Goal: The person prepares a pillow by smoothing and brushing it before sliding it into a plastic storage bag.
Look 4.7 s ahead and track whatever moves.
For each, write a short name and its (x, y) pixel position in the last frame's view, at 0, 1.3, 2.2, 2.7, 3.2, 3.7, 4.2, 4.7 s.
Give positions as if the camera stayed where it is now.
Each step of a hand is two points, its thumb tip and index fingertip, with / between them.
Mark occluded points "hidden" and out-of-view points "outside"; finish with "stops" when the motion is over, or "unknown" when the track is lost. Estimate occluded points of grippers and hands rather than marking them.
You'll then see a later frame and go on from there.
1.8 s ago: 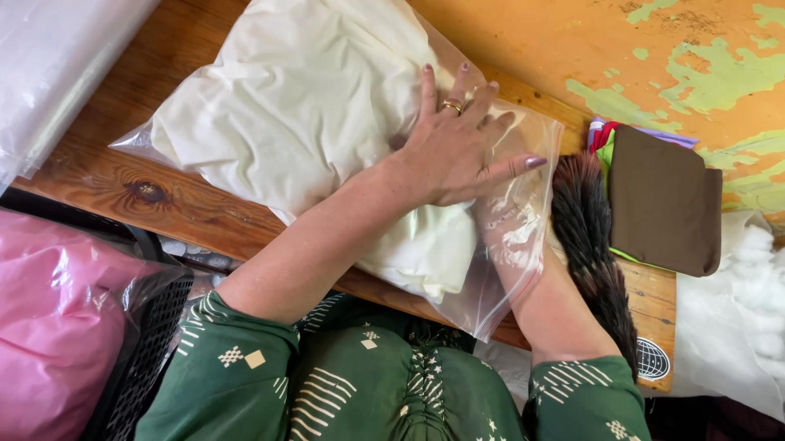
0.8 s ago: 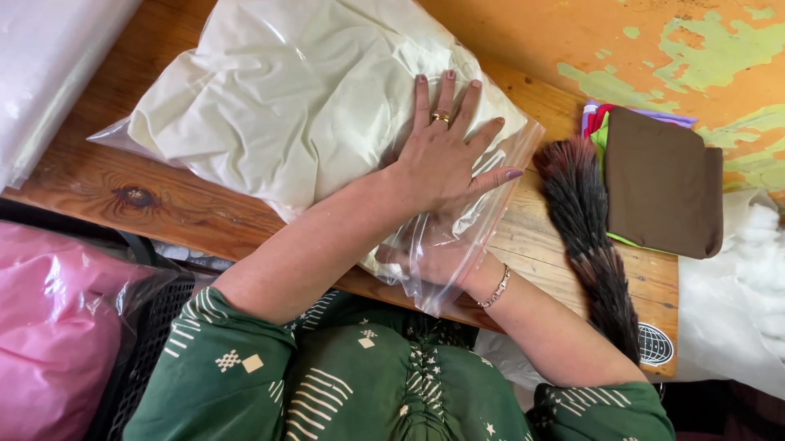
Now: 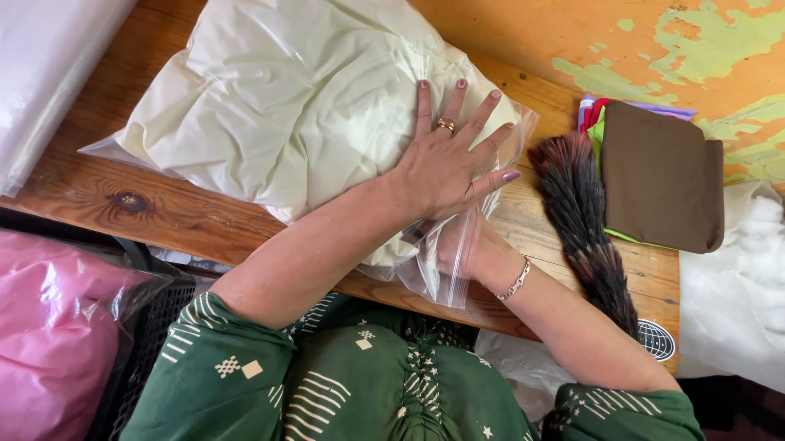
cream white pillow: (313, 110) (299, 106) (295, 105) (295, 107) (297, 101) (296, 100) (292, 102) (297, 110)
left hand: (516, 175)/(510, 125) (508, 172)/(498, 120) (507, 167)/(491, 115) (484, 159)/(471, 122) (481, 158)/(472, 118) (474, 157)/(471, 122) (465, 153)/(460, 115) (484, 128)/(472, 113)
right hand: (409, 237)/(424, 242) (451, 125)/(461, 105) (459, 142)/(470, 114) (444, 143)/(454, 100) (456, 138)/(468, 97) (449, 151)/(450, 109) (540, 83)/(528, 90) (490, 118)/(498, 117)

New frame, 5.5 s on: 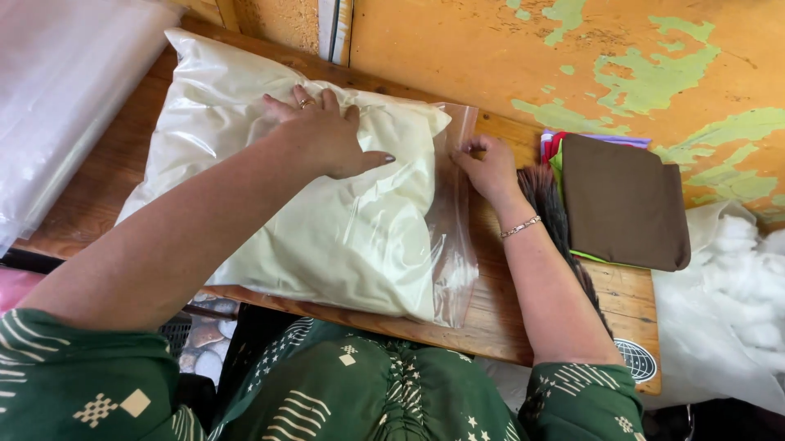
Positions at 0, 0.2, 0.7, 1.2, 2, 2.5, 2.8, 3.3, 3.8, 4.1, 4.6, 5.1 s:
cream white pillow: (294, 181) (284, 180) (296, 181) (293, 181) (352, 201) (357, 193) (357, 192) (357, 193) (360, 190) (356, 192) (354, 191) (351, 187)
clear zip-top plastic bag: (312, 184) (303, 184) (313, 184) (309, 185) (364, 205) (368, 196) stops
left hand: (396, 152)/(356, 102) (409, 116)/(386, 76) (401, 131)/(385, 86) (402, 130)/(381, 87) (388, 112)/(362, 68) (389, 148)/(379, 91) (390, 150)/(378, 94) (390, 157)/(378, 102) (391, 157)/(378, 100) (381, 130)/(369, 93) (409, 158)/(407, 105) (406, 166)/(405, 114)
right hand: (453, 153)/(462, 156) (460, 153)/(467, 156) (459, 155)/(468, 146) (454, 158)/(476, 131) (497, 181)/(545, 134) (395, 181)/(430, 131) (391, 181)/(425, 132) (390, 189)/(423, 140) (392, 189)/(426, 138) (398, 192)/(431, 140) (331, 268)/(352, 198) (331, 272)/(351, 199)

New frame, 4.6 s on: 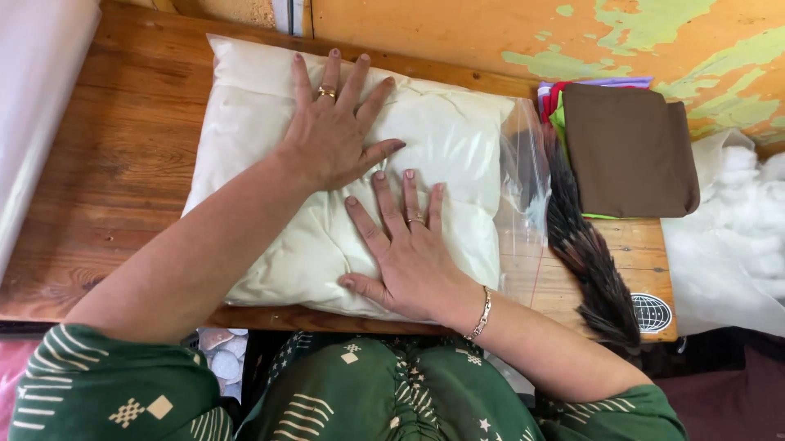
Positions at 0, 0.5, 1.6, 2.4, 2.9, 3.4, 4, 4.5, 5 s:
cream white pillow: (350, 190) (345, 186) (351, 190) (336, 209) (313, 213) (317, 208) stops
clear zip-top plastic bag: (369, 192) (363, 187) (362, 192) (345, 209) (326, 214) (326, 209) stops
left hand: (405, 144)/(393, 80) (402, 152)/(391, 90) (405, 161)/(394, 98) (355, 167)/(358, 107) (461, 86)/(439, 70) (454, 80)/(427, 80) (447, 91)/(426, 90) (465, 89)/(433, 91) (468, 97)/(454, 102)
right hand: (341, 279)/(350, 200) (341, 283)/(349, 201) (411, 152)/(451, 108) (383, 164)/(420, 115) (375, 173)/(402, 132) (422, 137)/(427, 111) (487, 104)/(500, 96) (480, 119)/(482, 124) (507, 110)/(511, 113)

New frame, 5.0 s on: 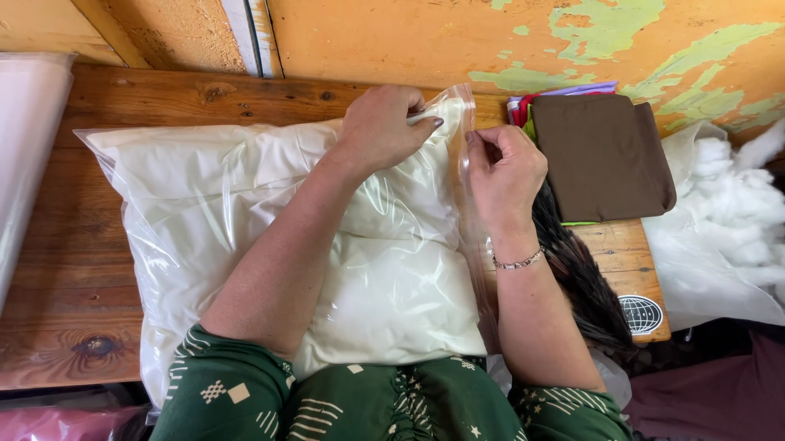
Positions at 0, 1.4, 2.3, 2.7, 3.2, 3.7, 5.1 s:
left hand: (433, 125)/(422, 130) (447, 115)/(452, 120) (457, 107)/(454, 115) (467, 123)/(470, 128) (468, 129)/(469, 135) (453, 100)/(446, 110) (442, 90)/(434, 97)
right hand: (473, 133)/(477, 136) (445, 159)/(435, 165) (465, 164)/(486, 159) (467, 141)/(469, 145) (468, 140)/(476, 145) (466, 152)/(479, 138) (459, 155)/(477, 155)

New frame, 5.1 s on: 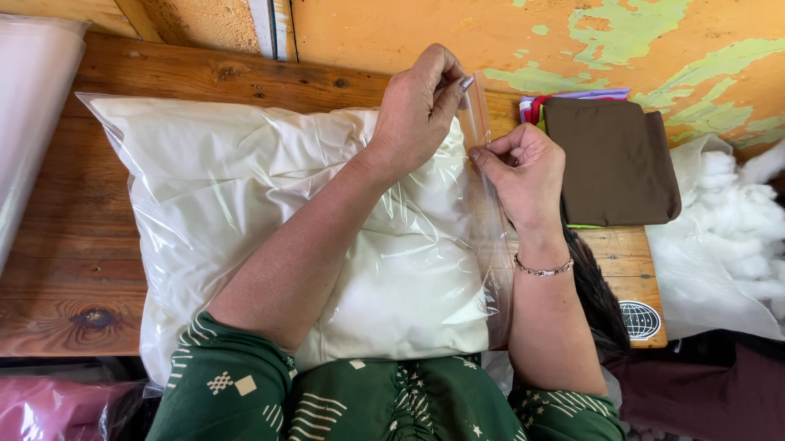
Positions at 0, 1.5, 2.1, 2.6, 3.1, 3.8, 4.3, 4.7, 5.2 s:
left hand: (463, 82)/(456, 88) (487, 116)/(478, 117) (491, 117)/(484, 123) (491, 127)/(489, 132) (494, 125)/(496, 121) (474, 125)/(463, 117) (478, 130)/(471, 136) (483, 110)/(467, 118) (479, 126)/(456, 123)
right hand: (474, 150)/(492, 151) (483, 135)/(491, 138) (483, 139)/(485, 140) (483, 135)/(487, 139) (488, 131)/(490, 138) (478, 146)/(481, 153) (478, 143)/(482, 145) (475, 142)/(480, 156) (472, 148)/(475, 142)

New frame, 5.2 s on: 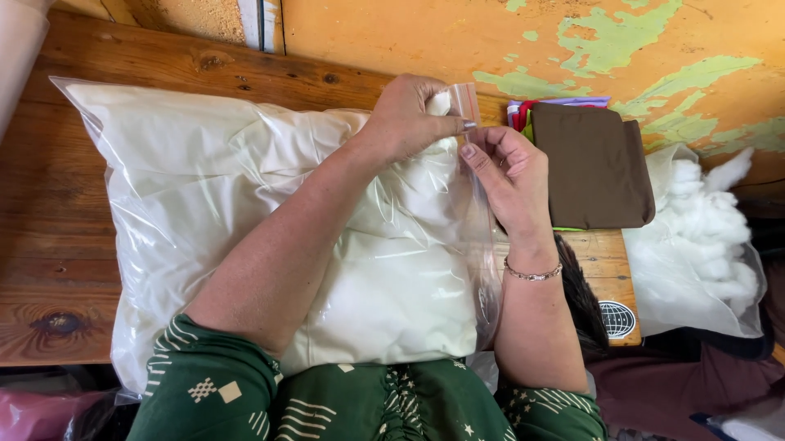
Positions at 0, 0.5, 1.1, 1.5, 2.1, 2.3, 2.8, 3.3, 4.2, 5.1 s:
cream white pillow: (286, 233) (288, 231) (286, 230) (285, 230) (287, 229) (285, 225) (284, 220) (299, 212) (294, 214) (289, 213)
clear zip-top plastic bag: (298, 233) (302, 231) (300, 229) (300, 229) (302, 228) (298, 224) (295, 220) (310, 213) (305, 220) (296, 218)
left hand: (474, 127)/(452, 124) (468, 116)/(455, 113) (463, 124)/(444, 113) (466, 137)/(454, 131) (466, 132)/(449, 127) (461, 110)/(427, 105) (463, 114)/(449, 73) (502, 219)/(513, 129) (276, 312)/(307, 280) (392, 301)/(370, 298)
right hand: (468, 149)/(471, 143) (467, 156)/(467, 162) (470, 170)/(474, 189) (471, 160)/(477, 159) (470, 157)/(473, 161) (469, 187)/(474, 196) (492, 312)/(496, 325) (494, 298)/(492, 298) (455, 343)/(447, 334) (433, 248)/(436, 233)

